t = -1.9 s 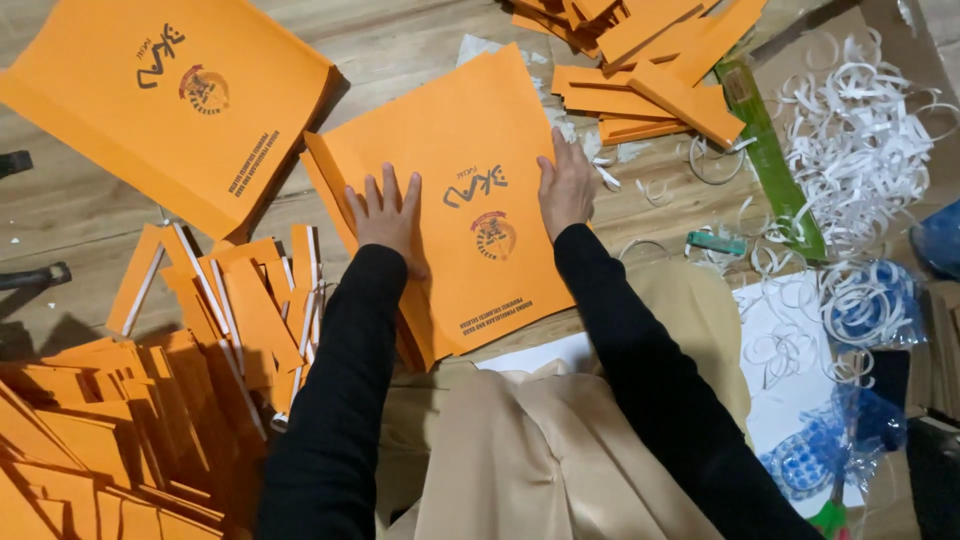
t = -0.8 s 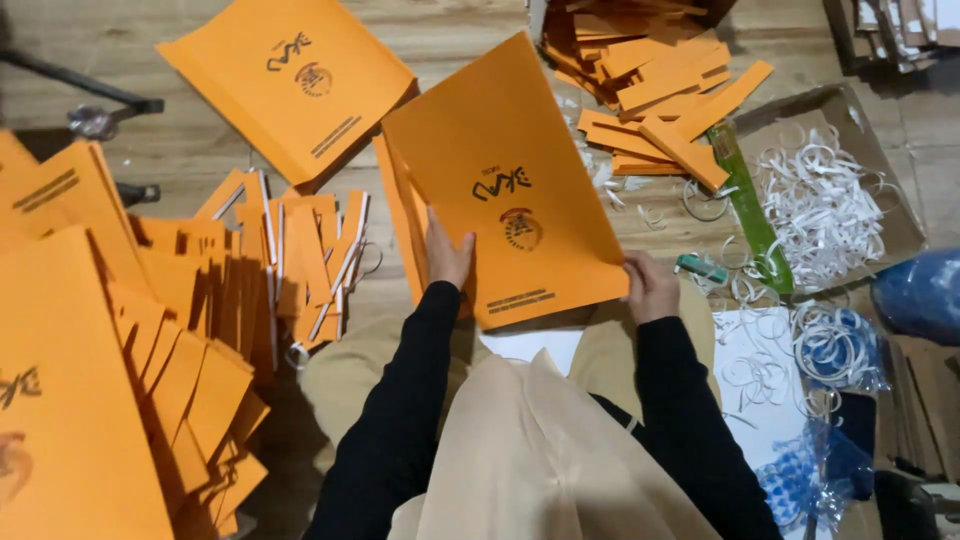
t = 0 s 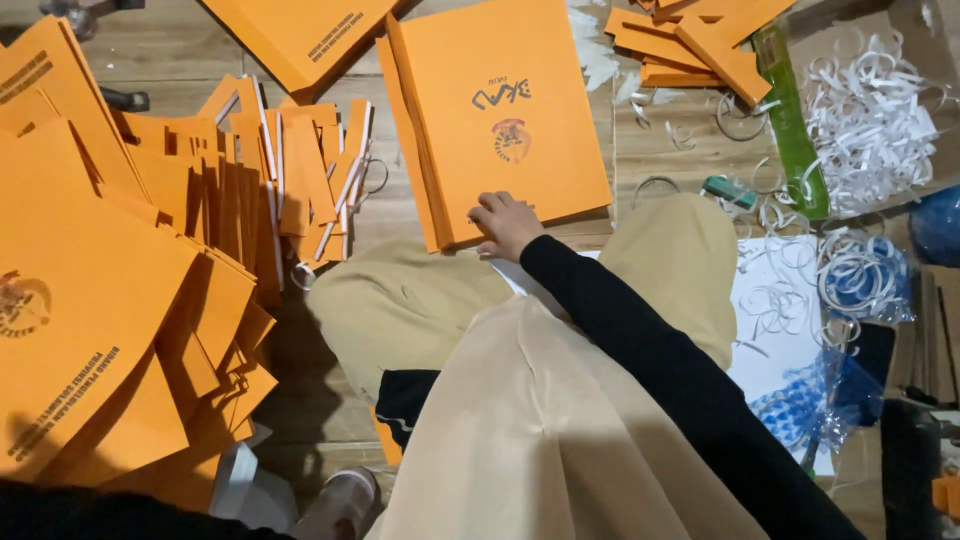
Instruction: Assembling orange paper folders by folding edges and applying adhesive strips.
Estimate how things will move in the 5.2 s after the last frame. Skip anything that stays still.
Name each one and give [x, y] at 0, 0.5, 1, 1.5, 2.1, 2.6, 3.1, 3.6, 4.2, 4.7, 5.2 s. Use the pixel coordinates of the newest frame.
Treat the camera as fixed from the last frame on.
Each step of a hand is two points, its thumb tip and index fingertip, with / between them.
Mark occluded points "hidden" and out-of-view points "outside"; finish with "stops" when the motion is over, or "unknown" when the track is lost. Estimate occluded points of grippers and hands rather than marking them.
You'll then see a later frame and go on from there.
orange printed paper folder: [53, 322] [108, 296] stops
orange printed paper folder: [502, 120] [510, 121] [508, 124] [507, 122] [509, 128] [510, 124] [510, 123] [511, 125] [510, 108] [585, 98] [585, 98]
left hand: [148, 193]/[138, 167] [452, 214]/[434, 200] [445, 221]/[436, 209] [447, 216]/[436, 203] [444, 214]/[437, 203] [441, 216]/[436, 204] [442, 219]/[437, 205] [441, 219]/[438, 206] [440, 220]/[435, 209] [339, 200]/[301, 193] [329, 188]/[319, 188]
right hand: [478, 249]/[472, 216] [484, 236]/[483, 219] [468, 240]/[475, 205] [461, 243]/[471, 218] [465, 238]/[461, 221] [466, 242]/[459, 220] [471, 245]/[460, 227] [473, 246]/[451, 229] [547, 174]/[535, 140] [800, 197]/[832, 182] [733, 181]/[754, 163]

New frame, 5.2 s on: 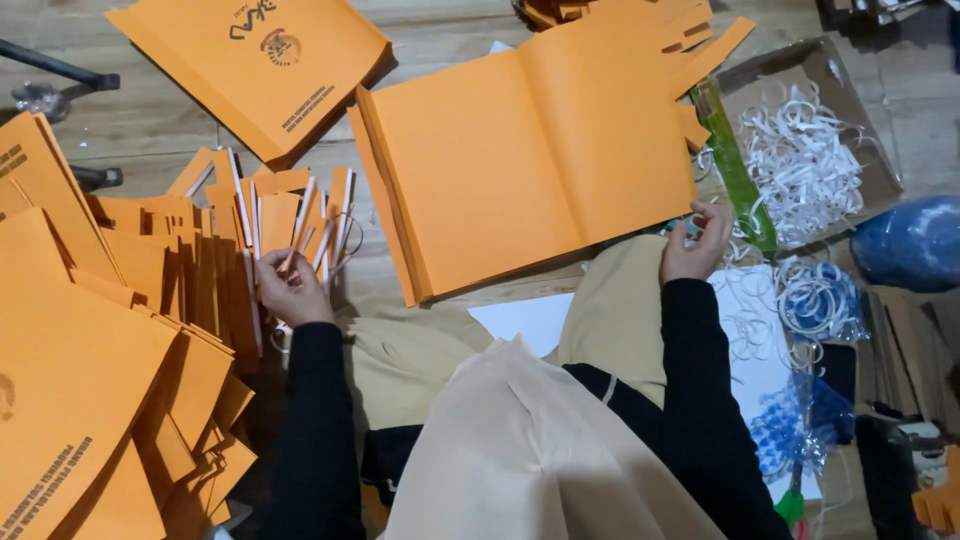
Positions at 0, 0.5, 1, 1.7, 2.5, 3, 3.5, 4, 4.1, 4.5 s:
orange adhesive paper strip: [305, 228] [519, 282] [530, 273] [523, 291] [509, 287] [504, 285] [500, 283] [504, 277] [520, 255] [461, 225]
white tape backing strip: hidden hidden hidden hidden hidden hidden hidden [485, 321] [532, 260] hidden
left hand: [297, 252]/[288, 254] [472, 311]/[483, 274] [461, 291]/[460, 285] [476, 300]/[474, 300] [476, 301]/[472, 305] [473, 298]/[469, 299] [472, 298]/[470, 300] [472, 292]/[470, 294] [452, 288]/[451, 290] [451, 295]/[443, 294]
right hand: [679, 223]/[694, 207] [552, 254]/[551, 255] [562, 253]/[608, 219] [488, 321]/[487, 315] [485, 317]/[488, 315] [484, 319]/[482, 312] [480, 312]/[481, 312] [495, 299]/[492, 297] [561, 251]/[560, 248] [669, 231]/[662, 226]

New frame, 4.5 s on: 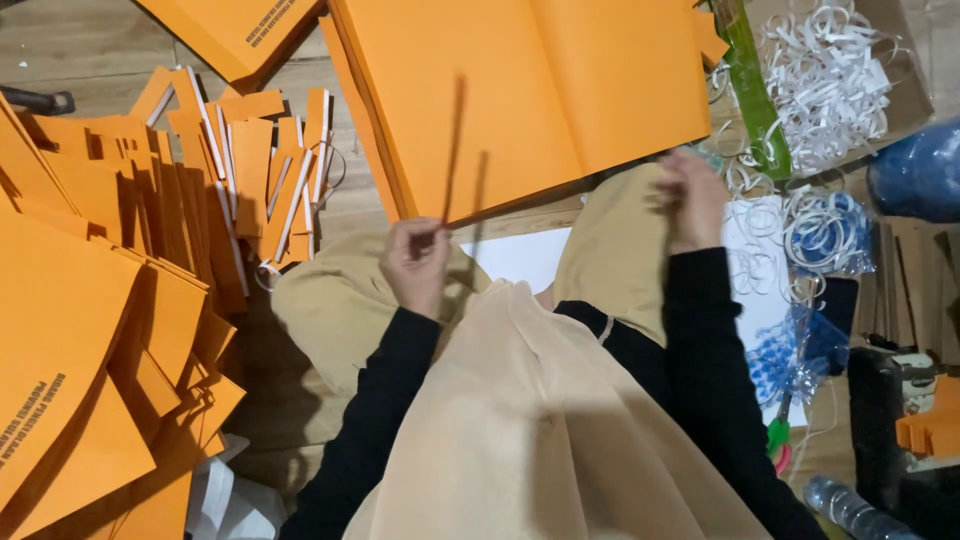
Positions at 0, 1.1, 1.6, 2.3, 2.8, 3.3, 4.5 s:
orange adhesive paper strip: [453, 150] [473, 195] [486, 193] [484, 193] [483, 191] [487, 190] [499, 186]
left hand: [444, 228]/[436, 227] [420, 215]/[401, 193] [421, 217]/[402, 193] [422, 215]/[400, 192] [445, 216]/[406, 193] [467, 230]/[479, 201] [468, 234]/[481, 209]
right hand: [682, 153]/[674, 148] [472, 207]/[476, 199] [482, 207]/[485, 197] [480, 205]/[481, 196] [480, 207]/[485, 200] [480, 206]/[485, 201] [529, 189]/[540, 184]

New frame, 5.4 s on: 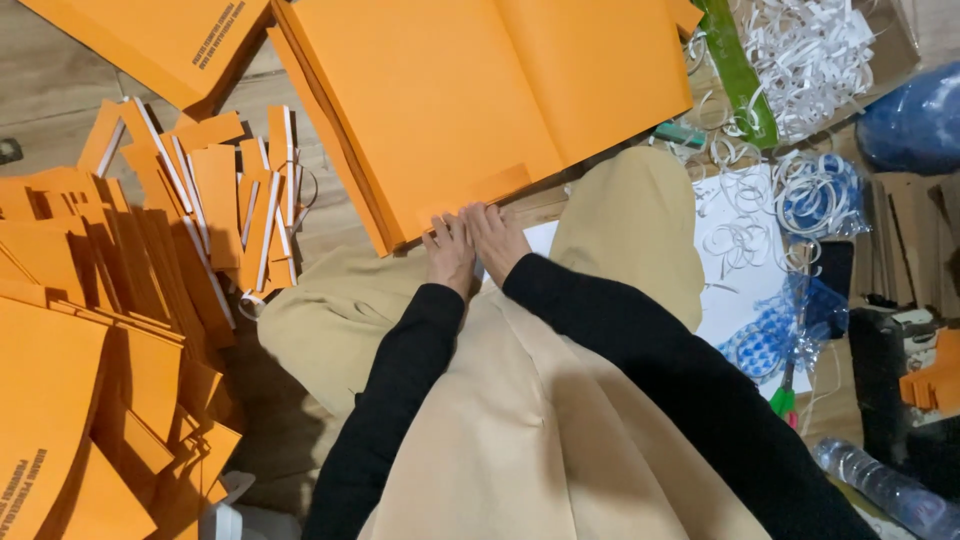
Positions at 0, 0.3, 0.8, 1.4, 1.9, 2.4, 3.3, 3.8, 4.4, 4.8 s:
orange adhesive paper strip: hidden hidden hidden hidden [224, 227] [458, 214] [478, 229] [480, 225] [497, 231] [418, 208]
white tape backing strip: hidden hidden hidden hidden hidden [488, 204] hidden hidden hidden [765, 151]
left hand: [459, 238]/[462, 211] [436, 246]/[433, 224] [434, 253]/[426, 229] [370, 214]/[365, 205] [245, 247]/[242, 253] [424, 243]/[414, 232] [441, 241]/[441, 243] [437, 239]/[441, 241] [447, 240]/[447, 241] [356, 250]/[353, 255]
right hand: [480, 240]/[470, 211] [520, 225]/[516, 197] [528, 221]/[523, 189] [467, 243]/[444, 206] [464, 218]/[458, 206] [491, 193]/[499, 195] [460, 273]/[453, 261] [449, 260]/[450, 257] [466, 272]/[464, 256] [811, 140]/[815, 137]

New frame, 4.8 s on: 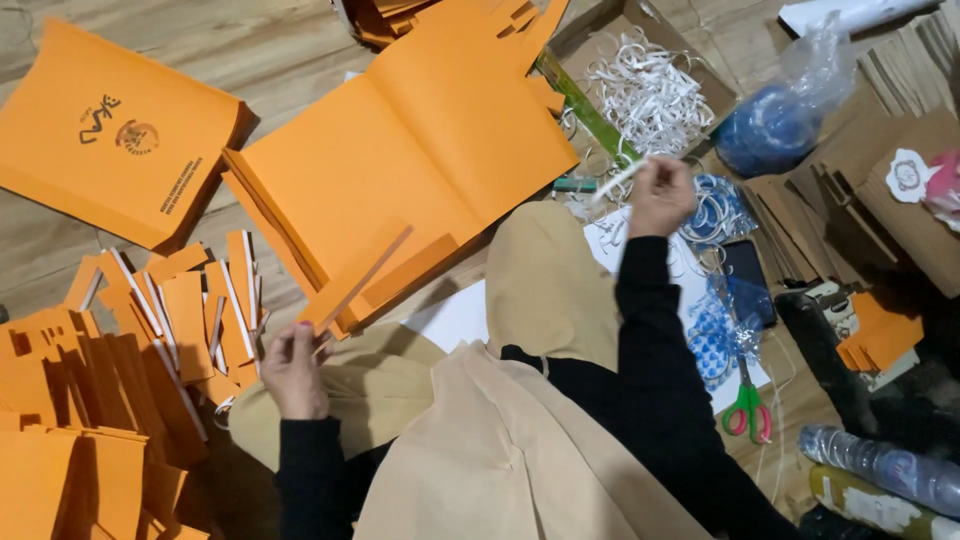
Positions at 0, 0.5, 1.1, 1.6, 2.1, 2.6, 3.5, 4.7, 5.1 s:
orange adhesive paper strip: [354, 280] [413, 279] [352, 208] [316, 134] [298, 137] [277, 124] [288, 134] [305, 121] [302, 121]
left hand: [304, 325]/[301, 330] [361, 300]/[357, 292] [303, 195]/[306, 187] [243, 151]/[221, 131] [316, 179]/[270, 145] [293, 150]/[266, 142] [324, 170]/[288, 140] stops
right hand: [647, 164]/[647, 161] [480, 210]/[468, 199] [387, 220]/[388, 222] [330, 126]/[333, 124] [306, 127]/[310, 124] [301, 124]/[305, 121] [302, 120]/[310, 123] [294, 135]/[281, 109] [312, 133]/[320, 96]

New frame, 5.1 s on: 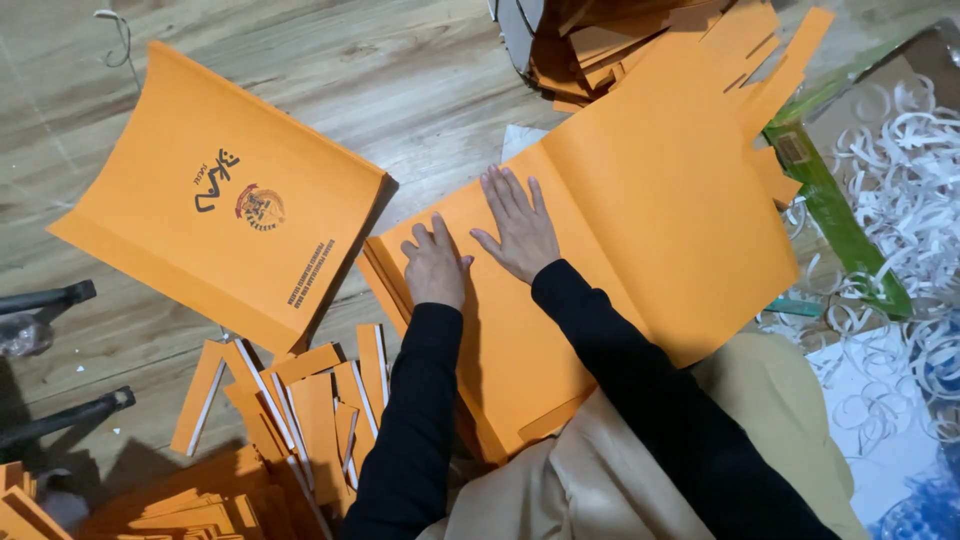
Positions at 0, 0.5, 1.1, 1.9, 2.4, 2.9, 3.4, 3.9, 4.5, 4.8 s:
orange printed paper folder: [588, 255] [588, 255] [592, 262] [590, 250] [593, 253] [580, 253] [576, 256] [586, 261] [511, 296] [512, 297]
left hand: [469, 257]/[432, 219] [490, 301]/[454, 260] [486, 488]/[459, 467] [477, 379]/[453, 345] [453, 331]/[410, 258] [461, 359]/[437, 314] [495, 433]/[475, 377] [508, 436]/[478, 375] [503, 439]/[477, 378] [500, 436]/[465, 378]
right hand: [470, 227]/[482, 177] [562, 314]/[571, 262] [482, 451]/[490, 426] [527, 420]/[531, 416] [542, 445]/[530, 414] [535, 449]/[519, 427] [663, 310]/[694, 288] [723, 305]/[754, 285] [590, 415]/[561, 403] [585, 421]/[558, 403]

